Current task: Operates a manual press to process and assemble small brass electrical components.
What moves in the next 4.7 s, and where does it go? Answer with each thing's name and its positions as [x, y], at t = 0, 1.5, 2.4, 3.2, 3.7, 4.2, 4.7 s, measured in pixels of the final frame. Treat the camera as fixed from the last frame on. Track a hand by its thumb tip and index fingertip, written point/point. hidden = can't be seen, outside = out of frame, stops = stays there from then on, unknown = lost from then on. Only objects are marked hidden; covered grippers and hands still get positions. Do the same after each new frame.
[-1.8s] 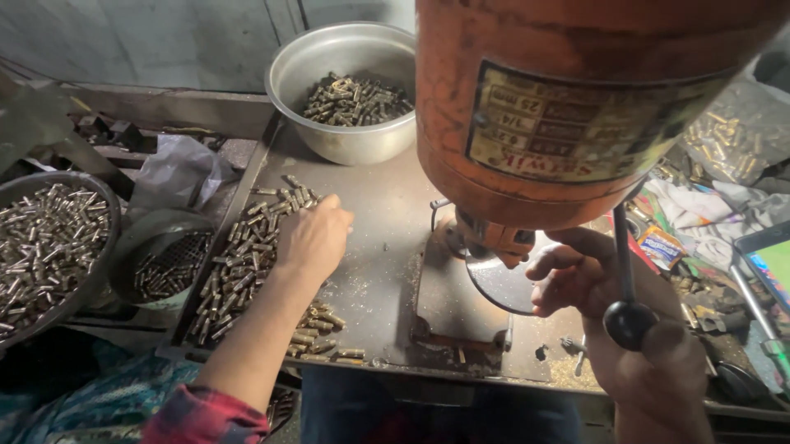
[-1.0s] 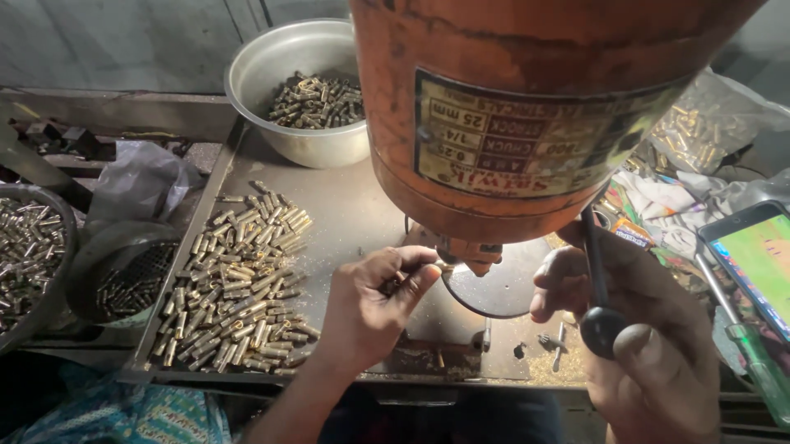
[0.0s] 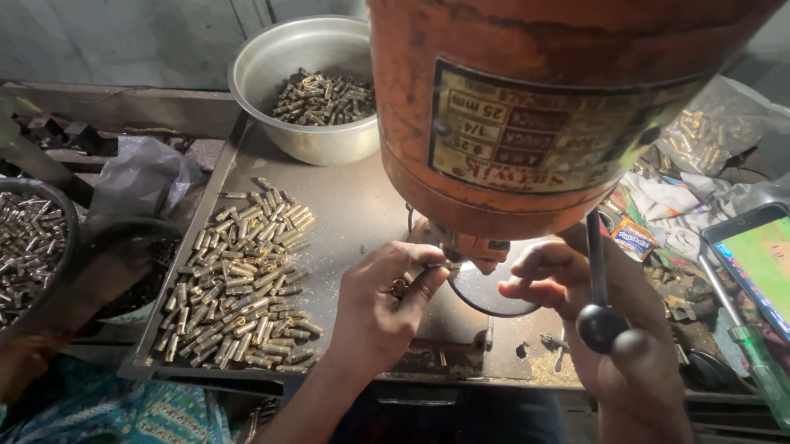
press lever with black ball knob: [601, 327] [616, 327] [570, 306] [622, 332] [613, 330] [614, 336] [625, 337]
left hand: [444, 272]/[439, 257] [366, 224]/[364, 221] [445, 273]/[441, 256] [363, 198]/[370, 200] [342, 178]/[337, 179] [341, 184]/[340, 183] [400, 240]/[391, 238]
right hand: [605, 317]/[562, 226] [646, 330]/[568, 234] [568, 309]/[585, 210] [656, 334]/[561, 249] [648, 332]/[562, 241] [656, 338]/[560, 245] [662, 342]/[562, 243]

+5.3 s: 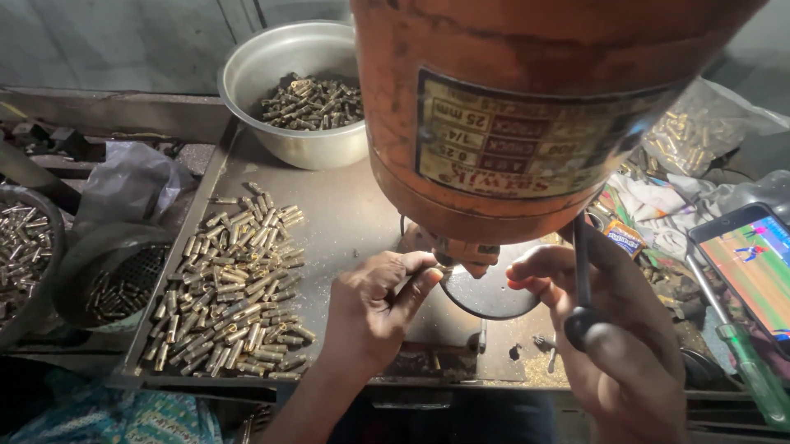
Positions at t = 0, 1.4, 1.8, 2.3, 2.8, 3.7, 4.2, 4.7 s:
press lever with black ball knob: [585, 328] [597, 329] [594, 331] [598, 330] [562, 316] [597, 332] stops
handful of small brass pins: [395, 291] hidden hidden [388, 288] [389, 293] [280, 252] [328, 270] [388, 292]
left hand: [436, 274]/[430, 260] [301, 254]/[297, 256] [329, 251]/[320, 248] [430, 274]/[426, 252] [436, 277]/[431, 259] [313, 239]/[311, 242] [337, 255]/[339, 238] [432, 275]/[426, 259]
right hand: [617, 334]/[560, 229] [629, 323]/[543, 236] [630, 334]/[540, 239] [640, 335]/[538, 261] [570, 322]/[556, 230] [628, 326]/[547, 233] [630, 331]/[543, 245] [625, 331]/[540, 272]

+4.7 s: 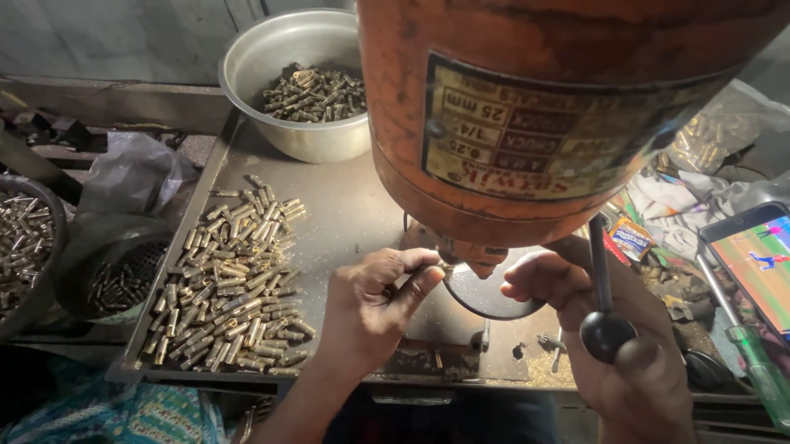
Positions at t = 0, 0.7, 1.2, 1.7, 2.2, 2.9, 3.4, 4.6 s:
press lever with black ball knob: [606, 335] [557, 296] [612, 333] [601, 334] [605, 337] [566, 311] [596, 333] [605, 333]
handful of small brass pins: [393, 290] [395, 292] [313, 254] [345, 262] [378, 270] [394, 289] [390, 288] [375, 276]
left hand: [438, 273]/[432, 256] [442, 275]/[436, 258] [327, 209]/[334, 214] [289, 213]/[293, 215] [403, 260]/[408, 247] [439, 276]/[433, 257] [440, 278]/[436, 257] [409, 266]/[414, 252]
right hand: [644, 338]/[551, 272] [563, 307]/[561, 227] [654, 330]/[562, 226] [639, 325]/[555, 228] [637, 332]/[551, 232] [568, 310]/[561, 231] [607, 326]/[560, 228] [644, 330]/[552, 227]

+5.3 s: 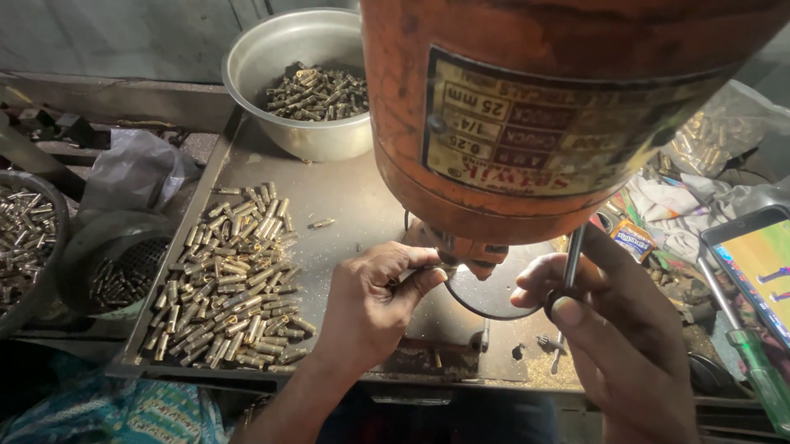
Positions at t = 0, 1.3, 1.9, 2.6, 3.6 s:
press lever with black ball knob: [565, 306] [603, 335] [575, 320] [607, 335] [599, 331]
handful of small brass pins: [397, 282] [362, 251] [399, 286] [381, 273] [327, 244]
left hand: [439, 275]/[434, 256] [388, 250]/[389, 238] [438, 276]/[433, 257] [418, 263]/[416, 244] [357, 240]/[358, 226]
right hand: [567, 308]/[566, 220] [646, 333]/[555, 230] [595, 325]/[558, 234] [653, 337]/[562, 225] [647, 328]/[558, 231]

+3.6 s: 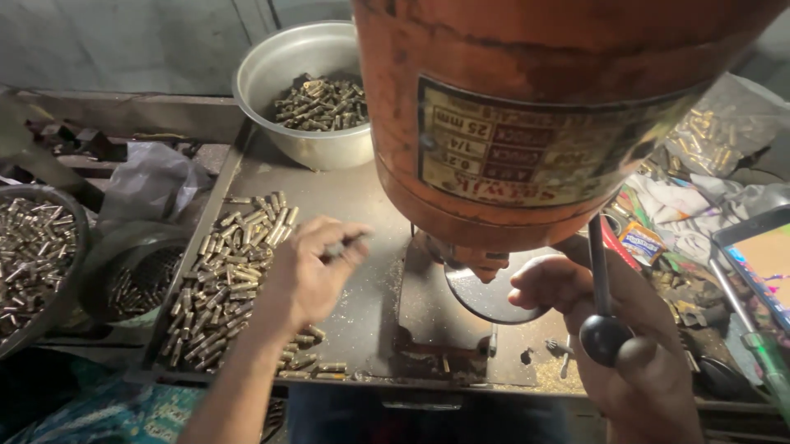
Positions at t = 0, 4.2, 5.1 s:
press lever with black ball knob: [605, 339] [635, 337] [642, 335]
right hand: [652, 337]/[564, 238] [747, 362]/[545, 240] [760, 355]/[548, 237]

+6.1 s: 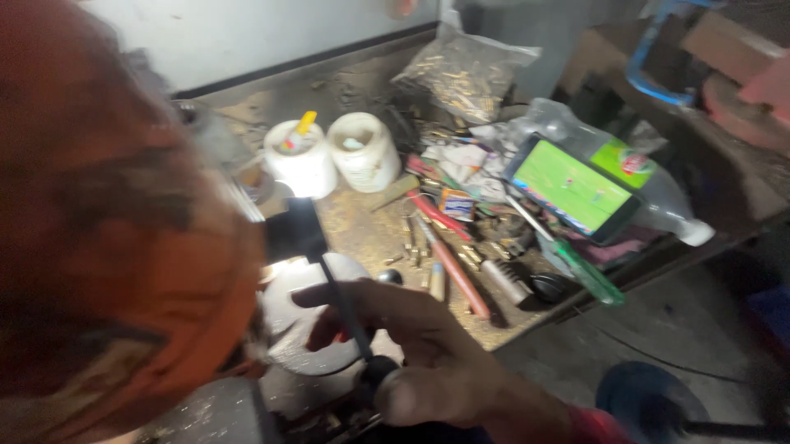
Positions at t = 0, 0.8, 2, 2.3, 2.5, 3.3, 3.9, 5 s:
press lever with black ball knob: [378, 380] [395, 387] [400, 386] [410, 374] [412, 367] [406, 381] [377, 369] [409, 366]
handful of small brass pins: hidden [226, 404] [213, 417] outside [112, 430] [213, 404] [222, 410] hidden
right hand: [399, 406]/[309, 306] [412, 401]/[341, 273] [395, 381]/[332, 297] [410, 382]/[340, 284] [396, 362]/[339, 284] [404, 367]/[325, 307] [377, 372]/[345, 272] [374, 374]/[326, 287]

